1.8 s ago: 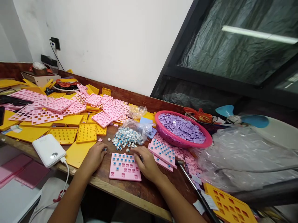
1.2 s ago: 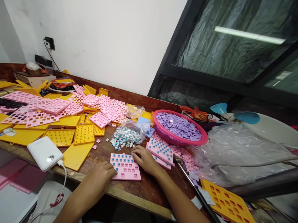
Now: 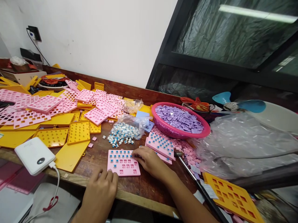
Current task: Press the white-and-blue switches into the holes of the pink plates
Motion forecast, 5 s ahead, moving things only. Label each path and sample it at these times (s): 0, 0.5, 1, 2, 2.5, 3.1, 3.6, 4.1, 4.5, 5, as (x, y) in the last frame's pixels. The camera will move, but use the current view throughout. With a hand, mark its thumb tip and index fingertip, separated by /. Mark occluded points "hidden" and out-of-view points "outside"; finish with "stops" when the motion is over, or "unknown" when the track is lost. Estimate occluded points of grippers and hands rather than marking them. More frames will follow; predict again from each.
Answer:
white-and-blue switch: hidden (103, 137) (104, 140) (101, 151) hidden hidden hidden hidden hidden hidden
white-and-blue switch: hidden hidden hidden (140, 157) (129, 161) hidden hidden hidden hidden hidden
left hand: (109, 180)/(115, 181) (104, 148)/(108, 144) (102, 146)/(108, 141) (102, 151)/(106, 150) (122, 165)/(127, 168) (120, 164)/(126, 157) (119, 164)/(124, 163) (119, 162)/(125, 163) (121, 165)/(127, 165) (121, 166)/(126, 166)
right hand: (135, 157)/(132, 156) (134, 157)/(131, 156) (135, 157)/(133, 159) (143, 159)/(140, 157) (129, 164)/(126, 161) (127, 167)/(123, 166) (123, 167)/(122, 169) (125, 165)/(124, 167) (125, 165)/(124, 166) (139, 151)/(136, 150)

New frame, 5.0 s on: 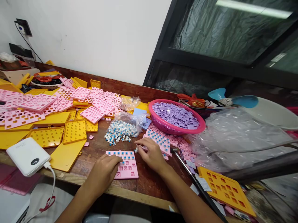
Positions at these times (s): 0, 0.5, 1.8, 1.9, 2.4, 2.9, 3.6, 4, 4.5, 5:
white-and-blue switch: hidden hidden hidden hidden (107, 150) (112, 158) hidden hidden hidden hidden
white-and-blue switch: hidden hidden hidden hidden hidden hidden (135, 147) (133, 147) (130, 148) (132, 155)
left hand: (118, 164)/(123, 164) (118, 164)/(121, 167) (110, 153)/(116, 147) (110, 153)/(115, 148) (107, 149)/(112, 151) (115, 160)/(117, 158) (120, 169)/(121, 172) (118, 170)/(120, 171) (120, 168)/(120, 172) (103, 147)/(107, 146)
right hand: (136, 148)/(133, 147) (135, 153)/(133, 150) (128, 166)/(123, 164) (128, 166)/(123, 166) (127, 163)/(126, 166) (125, 164)/(125, 166) (137, 147)/(134, 146) (134, 148)/(133, 147) (130, 148)/(129, 146) (132, 156)/(130, 155)

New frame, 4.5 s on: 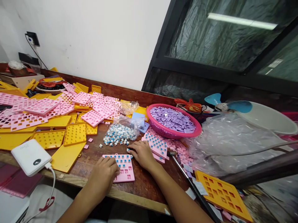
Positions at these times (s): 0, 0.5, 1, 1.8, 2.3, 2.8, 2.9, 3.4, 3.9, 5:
white-and-blue switch: (129, 150) (130, 156) (129, 164) hidden hidden hidden hidden hidden hidden hidden
left hand: (118, 169)/(118, 172) (102, 148)/(106, 147) (114, 163)/(121, 163) (121, 169)/(124, 172) (121, 169)/(123, 171) (110, 152)/(116, 149) (107, 151)/(115, 146) (107, 152)/(112, 149) (109, 154)/(112, 152) (113, 176)/(115, 181)
right hand: (128, 150)/(128, 148) (130, 157)/(128, 156) (127, 170)/(127, 168) (127, 178)/(130, 175) (132, 160)/(128, 156) (125, 167)/(126, 163) (122, 171)/(125, 165) (124, 171)/(125, 170) (123, 171)/(127, 173) (133, 153)/(129, 153)

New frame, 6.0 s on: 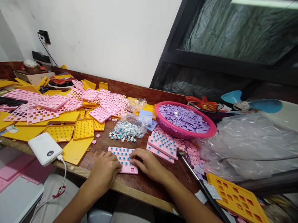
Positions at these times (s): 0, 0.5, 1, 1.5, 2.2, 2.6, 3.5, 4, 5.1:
pink plate with square holes: (122, 160) (120, 155) (121, 155) (121, 156) (124, 161) (149, 138) (164, 140) stops
pink plate with square holes: (100, 114) (100, 114) (100, 114) (100, 114) (100, 114) (100, 114) (96, 113) (102, 114) (126, 157)
left hand: (121, 167)/(122, 172) (121, 163)/(121, 164) (120, 163)/(120, 164) (120, 164)/(124, 158) (120, 172)/(121, 150) (120, 154)/(120, 140) (115, 157)/(117, 144) (115, 154)/(116, 142) (117, 151)/(118, 143)
right hand: (132, 160)/(131, 159) (132, 162)/(127, 162) (132, 162)/(131, 162) (131, 169)/(128, 169) (129, 180)/(127, 146) (151, 151)/(153, 130) (98, 124)/(101, 114) (109, 122)/(110, 107) (131, 142)/(124, 140)

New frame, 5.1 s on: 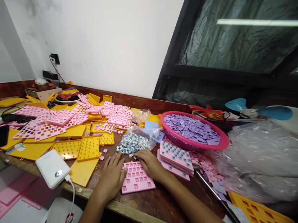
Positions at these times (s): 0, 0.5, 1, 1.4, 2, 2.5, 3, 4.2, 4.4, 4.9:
pink plate with square holes: (136, 177) (135, 181) (135, 179) (133, 179) (132, 180) (131, 181) (134, 179) (138, 186) stops
white-and-blue switch: hidden (119, 159) (120, 162) hidden hidden hidden hidden hidden hidden (123, 172)
white-and-blue switch: hidden hidden hidden hidden hidden hidden hidden (132, 160) (132, 161) (131, 170)
left hand: (126, 168)/(126, 159) (124, 166)/(125, 160) (121, 164)/(123, 159) (121, 165)/(123, 167) (120, 167)/(120, 169) (120, 168)/(122, 169) (120, 168)/(123, 170) (123, 169)/(124, 175) (123, 169)/(124, 174) (121, 156)/(124, 157)
right hand: (139, 158)/(132, 156) (135, 157)/(134, 156) (136, 156)/(135, 158) (131, 162)/(129, 162) (127, 166)/(124, 166) (126, 169)/(123, 171) (133, 158)/(130, 154) (132, 161)/(131, 160) (134, 161)/(133, 162) (134, 172)/(132, 171)

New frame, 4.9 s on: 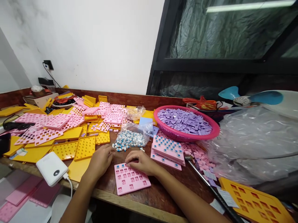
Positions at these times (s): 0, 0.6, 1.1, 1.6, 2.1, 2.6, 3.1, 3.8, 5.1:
white-and-blue switch: hidden hidden (130, 156) (129, 159) (132, 165) (133, 166) (135, 167) (135, 167) hidden
left hand: (115, 153)/(118, 153) (114, 152)/(116, 155) (117, 166)/(121, 165) (118, 168)/(122, 173) (120, 170)/(122, 172) (120, 169)/(121, 174) (121, 154)/(123, 154) (123, 149)/(123, 149) (124, 169)/(127, 168)
right hand: (128, 165)/(125, 165) (128, 165)/(125, 166) (133, 156)/(127, 152) (128, 158)/(127, 158) (130, 167)/(133, 167) (130, 167)/(133, 168) (139, 163)/(136, 164) (146, 158)/(143, 161) (139, 167)/(134, 165)

